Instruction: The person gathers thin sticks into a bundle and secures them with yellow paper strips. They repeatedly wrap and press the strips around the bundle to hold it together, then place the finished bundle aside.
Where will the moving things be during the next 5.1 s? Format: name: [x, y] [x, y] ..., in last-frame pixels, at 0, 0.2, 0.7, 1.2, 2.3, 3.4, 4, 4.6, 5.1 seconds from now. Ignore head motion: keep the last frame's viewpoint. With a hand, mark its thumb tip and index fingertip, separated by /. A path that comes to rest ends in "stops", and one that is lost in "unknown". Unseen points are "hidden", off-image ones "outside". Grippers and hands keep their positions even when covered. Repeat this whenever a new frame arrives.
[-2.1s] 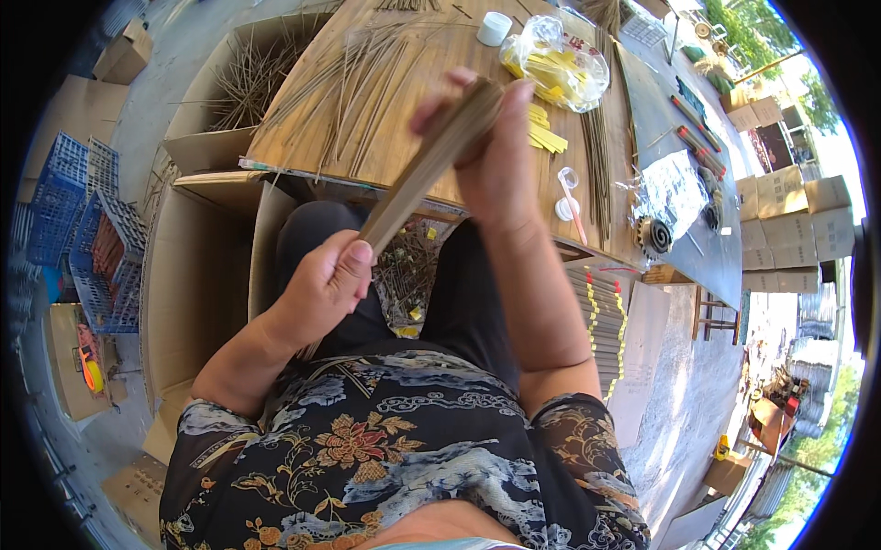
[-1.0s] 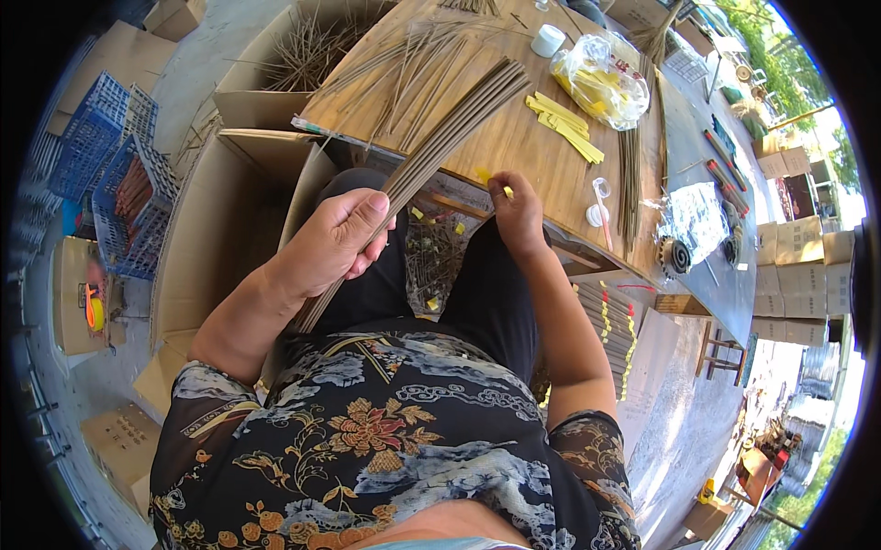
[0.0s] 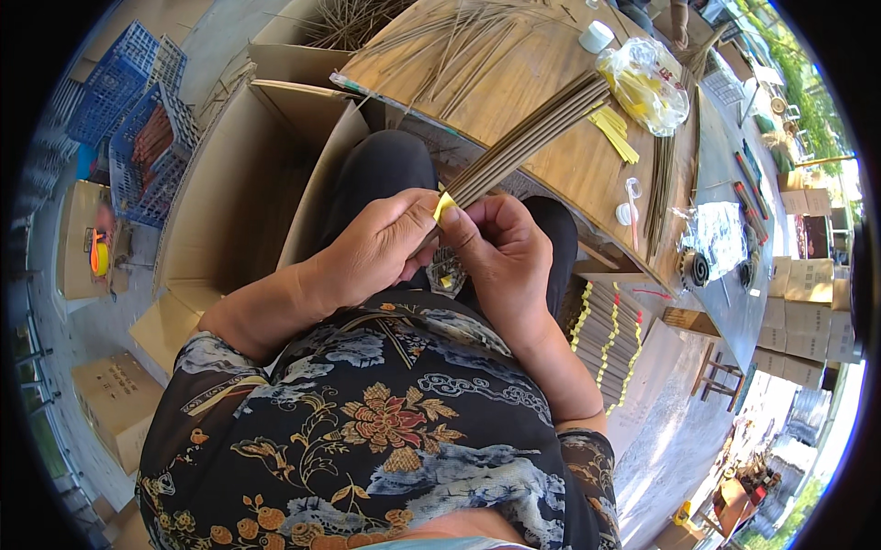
bundle of thin brown sticks: [461, 191] [465, 192] [473, 196] [474, 197] [492, 209] [495, 215] [499, 217] [495, 201] [499, 212]
yellow paper strip: [443, 206] [444, 210] [455, 206] [458, 209] [448, 197] [474, 233] [476, 240] [480, 222] [463, 206]
left hand: [432, 194]/[454, 225] [430, 187]/[450, 235] [446, 199]/[452, 243] [446, 198]/[454, 240] [461, 220]/[482, 195] [464, 216]/[475, 173] [466, 215]/[483, 188] [473, 220]/[455, 161] [478, 228]/[460, 164]
right hand: [450, 215]/[463, 230] [452, 217]/[464, 230] [459, 220]/[472, 235] [459, 225]/[474, 237] [473, 241]/[465, 239] [475, 251]/[487, 254] [481, 252]/[498, 261] [481, 241]/[495, 238] [486, 245]/[479, 240]

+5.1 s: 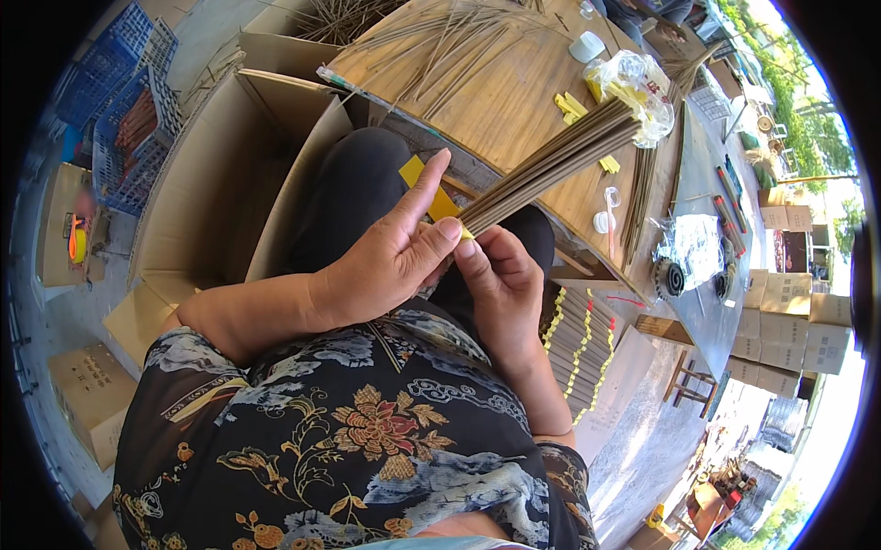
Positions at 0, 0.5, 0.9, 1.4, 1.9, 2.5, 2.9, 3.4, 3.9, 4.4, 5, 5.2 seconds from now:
bundle of thin brown sticks: [479, 216] [490, 226] [496, 238] [498, 235] [490, 233] [493, 233] [494, 224] [501, 205] [494, 198] [485, 204] [490, 205] [501, 203]
yellow paper strip: [443, 208] [449, 211] [445, 219] [447, 214] [445, 228] [454, 243] [456, 244] [462, 237] [469, 232] [464, 221] [474, 213] [483, 210]
left hand: [457, 231]/[443, 165] [464, 229]/[443, 168] [471, 228]/[489, 237] [468, 229]/[458, 276] [454, 243]/[465, 242] [460, 259]/[482, 220] [455, 261]/[481, 202] [448, 238]/[487, 184] [452, 229]/[488, 178] [444, 235]/[486, 182] [470, 227]/[493, 198] [483, 213]/[495, 232]
right hand: [465, 248]/[457, 242] [475, 263]/[460, 235] [475, 278]/[462, 238] [475, 253]/[476, 221] [472, 243]/[474, 224] [470, 242]/[482, 221] [479, 230]/[480, 220] [486, 208]/[477, 202] [470, 223]/[473, 203] [470, 226]/[472, 207] [476, 235]/[502, 198] [484, 230]/[515, 191]

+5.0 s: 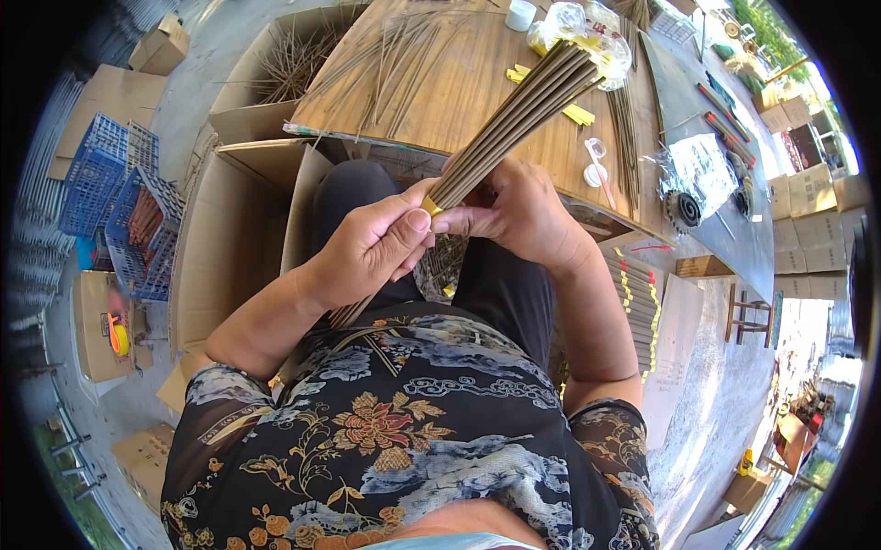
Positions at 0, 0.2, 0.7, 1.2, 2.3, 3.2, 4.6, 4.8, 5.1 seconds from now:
bundle of thin brown sticks: [443, 194] [452, 188] [484, 188] [528, 156] [498, 77] [465, 68] stops
yellow paper strip: [431, 206] [438, 201] [470, 209] [507, 180] [497, 92] [464, 82] stops
thin pale glue spatula: [600, 173] [600, 173] [600, 173] [600, 173] [553, 130] [495, 117] [480, 114] [486, 111] [489, 114]
left hand: [424, 219]/[448, 187] [432, 202]/[457, 216] [465, 201]/[473, 214] [508, 170]/[514, 181] [479, 78]/[512, 90] [449, 73]/[483, 82] stops
right hand: [437, 225]/[457, 184] [444, 219]/[468, 173] [538, 79]/[533, 130] [575, 68]/[559, 84] [571, 159]/[560, 157] [513, 150]/[515, 131] [507, 148]/[506, 123] [508, 147]/[512, 121] [511, 149]/[513, 123]

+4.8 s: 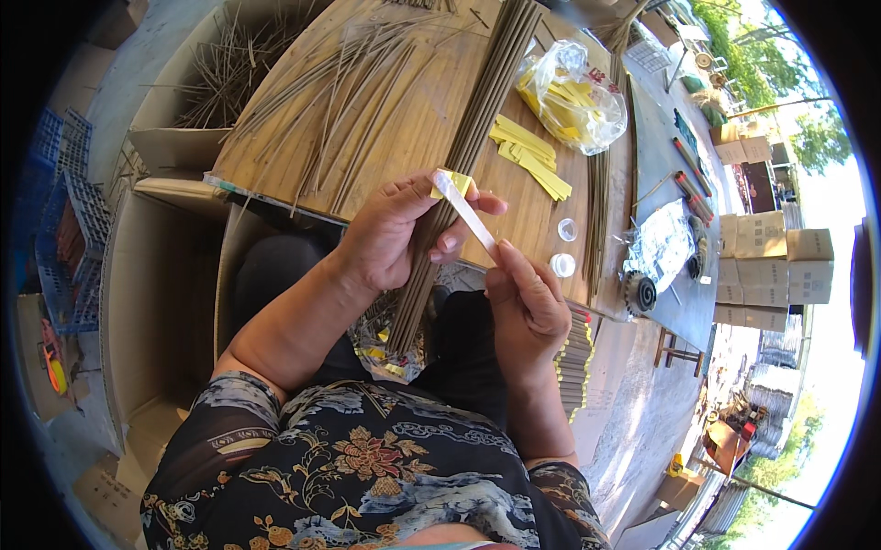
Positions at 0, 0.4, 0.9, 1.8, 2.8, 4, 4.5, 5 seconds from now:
bundle of thin brown sticks: [460, 161] [454, 154] [455, 155] [461, 160] [487, 186] [479, 214] stops
yellow paper strip: [453, 186] [449, 177] [448, 181] [457, 183] [483, 214] [468, 234] [468, 228] [464, 229]
thin pale glue spatula: [469, 217] [473, 224] [487, 218] [488, 232] [571, 262] stops
left hand: [430, 169]/[478, 188] [426, 160]/[471, 181] [430, 161]/[475, 180] [439, 166]/[475, 187] [471, 196]/[492, 208] [447, 209]/[486, 241] [454, 199]/[492, 228] [450, 203]/[476, 229]
right hand: [489, 276]/[502, 247] [493, 279]/[505, 253] [507, 271]/[519, 248] [512, 285]/[523, 261] [570, 280]/[596, 265] [475, 249]/[465, 210] [490, 245]/[476, 216] [480, 231]/[462, 204]

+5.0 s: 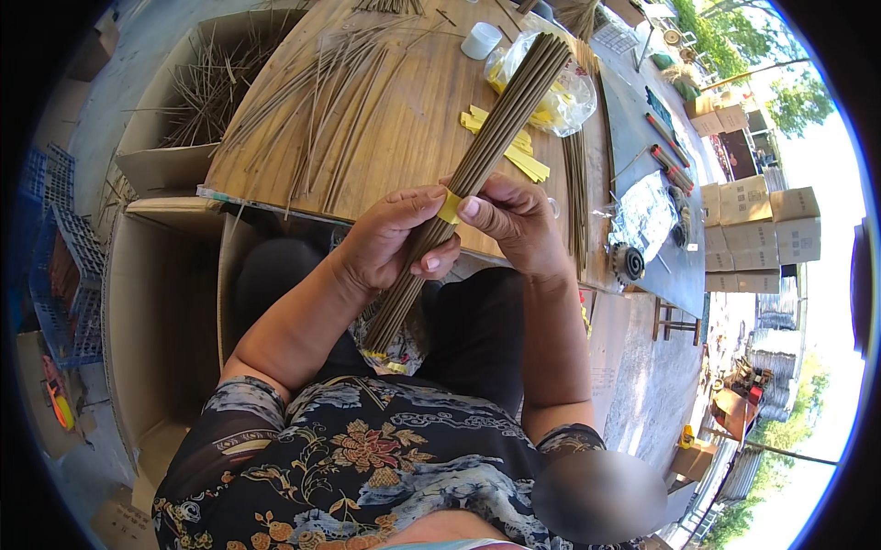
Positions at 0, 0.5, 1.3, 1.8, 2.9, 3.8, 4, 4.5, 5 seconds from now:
bundle of thin brown sticks: [461, 187] [465, 185] [429, 170] [383, 209] [372, 234] [381, 268] [390, 260] [402, 254] [390, 253]
yellow paper strip: [450, 208] [458, 202] [435, 193] [404, 235] hidden [401, 303] hidden hidden hidden
left hand: [435, 185]/[461, 207] [438, 181]/[467, 201] [434, 180]/[450, 171] [370, 150]/[379, 121] [338, 115]/[344, 121] [357, 124]/[370, 131] [357, 122]/[369, 127] [338, 122]/[371, 109] [375, 135]/[383, 131]
right hand: [465, 207]/[446, 186] [462, 214]/[444, 182] [430, 250]/[415, 221] [391, 268]/[398, 240] [359, 249]/[383, 250] [349, 259]/[358, 259] [355, 240]/[369, 240] [368, 229]/[377, 235] [368, 241]/[383, 241]

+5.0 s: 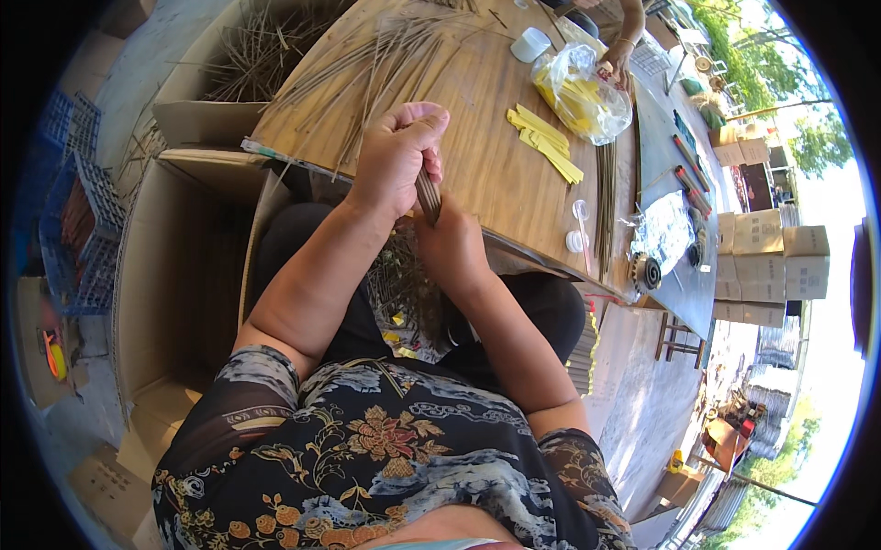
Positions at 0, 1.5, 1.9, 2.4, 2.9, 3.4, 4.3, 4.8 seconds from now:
bundle of thin brown sticks: [436, 227] [460, 225] [460, 264] [491, 274] [516, 306] [480, 318] [491, 309] [515, 316]
left hand: [443, 112]/[447, 111] [493, 167]/[476, 142] [501, 188]/[499, 194] [568, 207]/[554, 197] [584, 308]/[538, 155] [574, 280]/[572, 261] [560, 291]/[538, 281] [615, 341]/[577, 328]
right hand: [414, 214]/[427, 216] [431, 200]/[441, 176] [417, 238]/[427, 215] [442, 258]/[448, 227] [484, 239]/[489, 219] [425, 268]/[451, 228] [451, 308]/[467, 274] [444, 304]/[457, 279]

